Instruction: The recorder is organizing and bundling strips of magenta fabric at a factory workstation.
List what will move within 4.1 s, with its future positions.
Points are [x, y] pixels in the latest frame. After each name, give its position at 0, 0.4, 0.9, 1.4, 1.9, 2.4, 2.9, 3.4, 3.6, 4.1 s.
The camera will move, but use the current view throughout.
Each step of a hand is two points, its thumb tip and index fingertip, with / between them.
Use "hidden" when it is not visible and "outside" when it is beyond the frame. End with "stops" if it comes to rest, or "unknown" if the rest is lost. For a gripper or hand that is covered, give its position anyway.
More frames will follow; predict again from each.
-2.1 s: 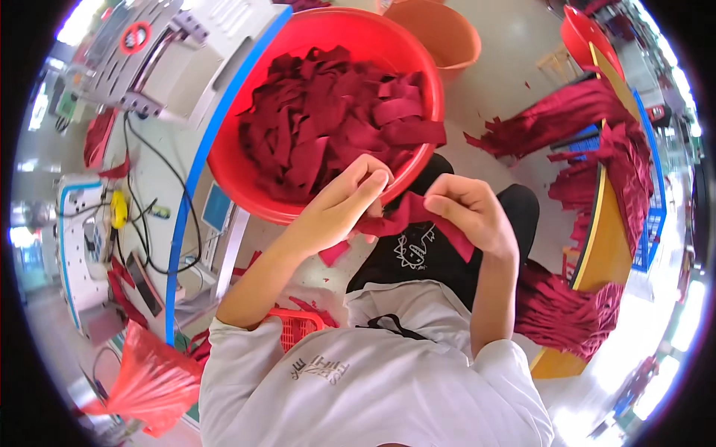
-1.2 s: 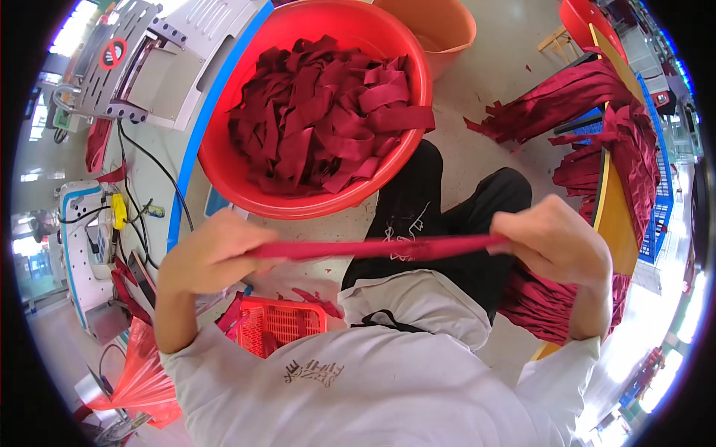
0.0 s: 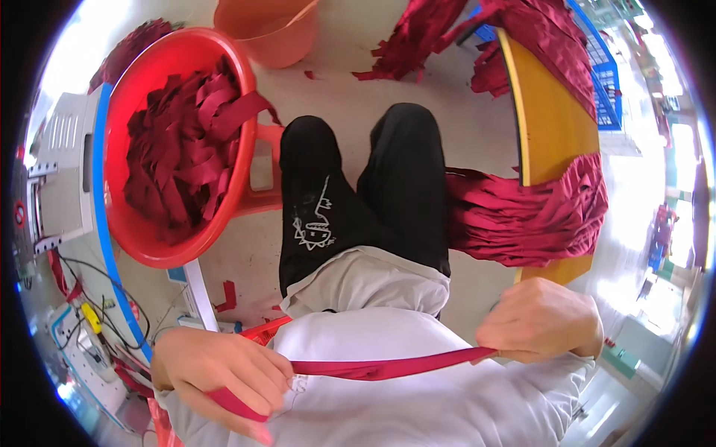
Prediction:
magenta fabric strip: [375, 370] [343, 315] [133, 311] [120, 384] [120, 384] hidden hidden hidden hidden hidden
magenta fabric strip: hidden hidden hidden hidden hidden hidden [340, 412] [340, 412] [338, 410] [285, 416]
left hand: [276, 434]/[250, 414] [253, 306]/[240, 320] [118, 318]/[131, 329] [97, 404]/[98, 407] [128, 418]/[125, 417] [185, 369]/[178, 369] [320, 277]/[321, 278] [313, 367]/[314, 369] [332, 376]/[336, 383] [283, 364]/[284, 359]
right hand: [491, 330]/[496, 325] [463, 309]/[470, 301] [446, 203]/[461, 214] [399, 193]/[410, 199] [382, 187]/[393, 192] [385, 196]/[394, 201] [367, 190]/[379, 189] [363, 152]/[373, 156] [363, 145]/[373, 145] [313, 165]/[320, 163]

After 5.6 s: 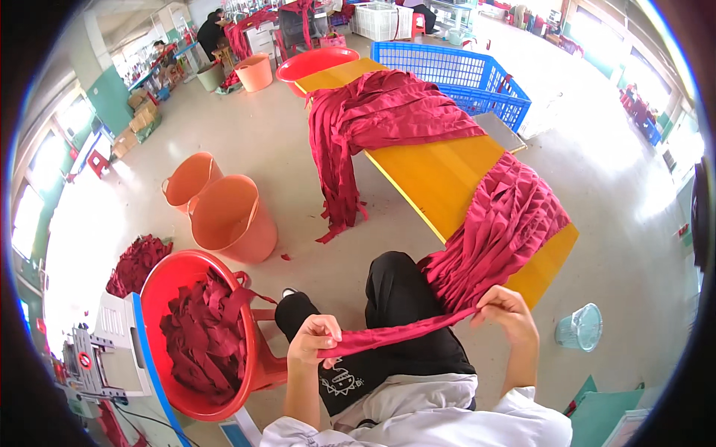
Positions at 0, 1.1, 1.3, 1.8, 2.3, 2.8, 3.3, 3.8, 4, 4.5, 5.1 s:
magenta fabric strip: [397, 333] [581, 203] [559, 218] [533, 247] [555, 251] [530, 267] [522, 198] [494, 204] [481, 205] [479, 206] hidden
bundle of magenta fabric strips: [496, 237] [496, 237] [496, 237] [502, 247] [485, 244] [482, 232] [509, 240] [512, 242] [513, 239] [516, 246] [513, 214]
left hand: [333, 340]/[334, 338] [531, 271]/[535, 272] [512, 247]/[514, 244] [499, 242]/[490, 232] [499, 262]/[501, 241] [491, 251]/[494, 232] [519, 254]/[501, 222] [485, 217]/[483, 224] [473, 211]/[476, 222] [471, 208]/[479, 217] [539, 232]/[533, 234]
right hand: [484, 309]/[482, 307] [515, 295]/[516, 281] [538, 290]/[532, 299] [513, 264]/[504, 257] [511, 248]/[501, 240] [487, 276]/[491, 263] [504, 248]/[494, 226] [494, 254]/[491, 235] [499, 259]/[500, 239] [534, 267]/[532, 271] [508, 249]/[506, 241]

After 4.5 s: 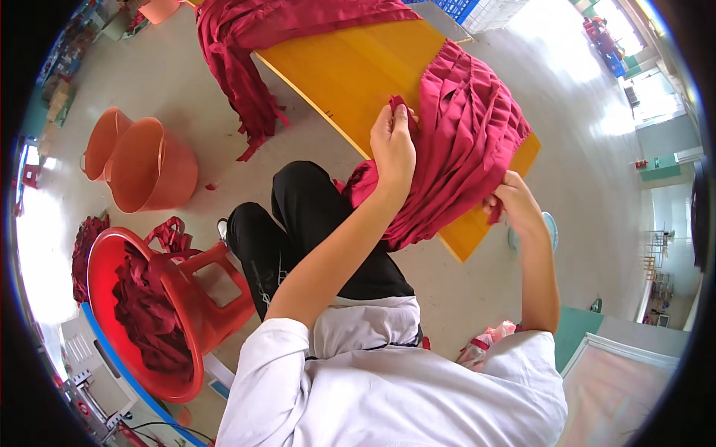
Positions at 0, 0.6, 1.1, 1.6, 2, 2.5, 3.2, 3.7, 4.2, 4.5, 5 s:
magenta fabric strip: [401, 110] hidden hidden [477, 143] [472, 147] [446, 151] [445, 161] hidden hidden hidden [458, 153]
bundle of magenta fabric strips: [461, 151] [464, 115] [462, 123] [456, 128] [460, 134] [445, 149] [440, 151] [442, 152] [443, 146] [449, 142] [450, 151]
left hand: [398, 107]/[410, 118] [494, 145]/[485, 146] [474, 143]/[468, 143] [475, 155]/[462, 160] [485, 131]/[445, 153] [483, 118]/[457, 149] [491, 127]/[453, 149] [477, 141]/[457, 134] [466, 163]/[467, 131] [452, 156]/[447, 128] [456, 138]/[447, 136]
right hand: [486, 183]/[483, 188] [450, 160]/[448, 149] [483, 150]/[490, 163] [475, 148]/[478, 130] [483, 153]/[487, 148] [445, 162]/[448, 164] [440, 165]/[441, 162] [448, 172]/[447, 164] [448, 158]/[443, 150] [444, 153]/[443, 149] [453, 154]/[453, 149]

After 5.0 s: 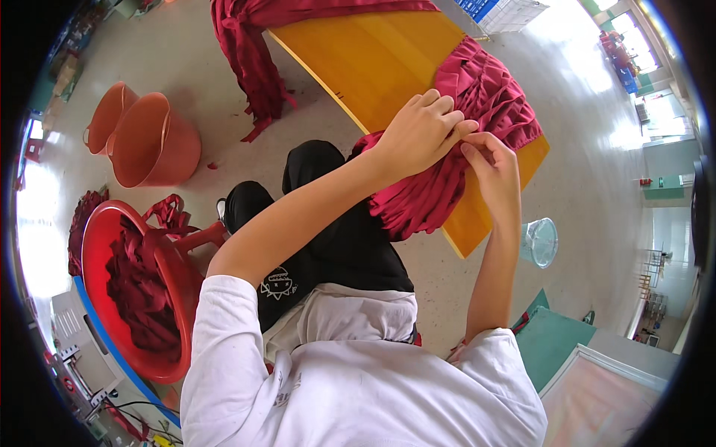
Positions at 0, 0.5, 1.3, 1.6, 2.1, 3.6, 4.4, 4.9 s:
bundle of magenta fabric strips: [459, 143] [454, 149] [454, 142] [453, 139] [453, 142] [454, 154] [456, 161] [457, 151]
left hand: [466, 130]/[457, 127] [492, 119]/[453, 144] [476, 129]/[458, 133] [464, 121]/[442, 122] [455, 146]/[432, 148] [449, 115]/[436, 145] [465, 136]/[471, 140] [464, 135]/[474, 136]
right hand: [462, 147]/[462, 141] [472, 148]/[466, 156] [459, 143]/[474, 137] [455, 137]/[464, 128] [460, 152]/[468, 145] [485, 161]/[480, 181] [473, 159]/[478, 151] [473, 152]/[473, 144]

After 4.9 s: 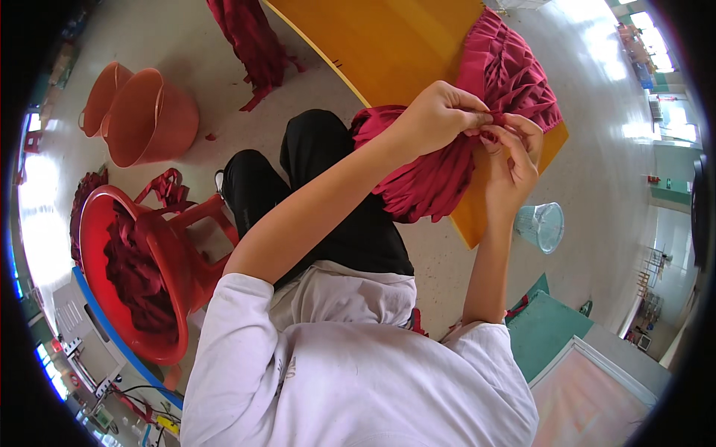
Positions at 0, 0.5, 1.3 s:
magenta fabric strip: [492, 123] [491, 123] [471, 124]
left hand: [481, 114]/[492, 117] [485, 132]/[487, 133] [475, 105]/[474, 119]
right hand: [490, 134]/[490, 126] [486, 126]/[493, 113] [474, 137]/[479, 136]

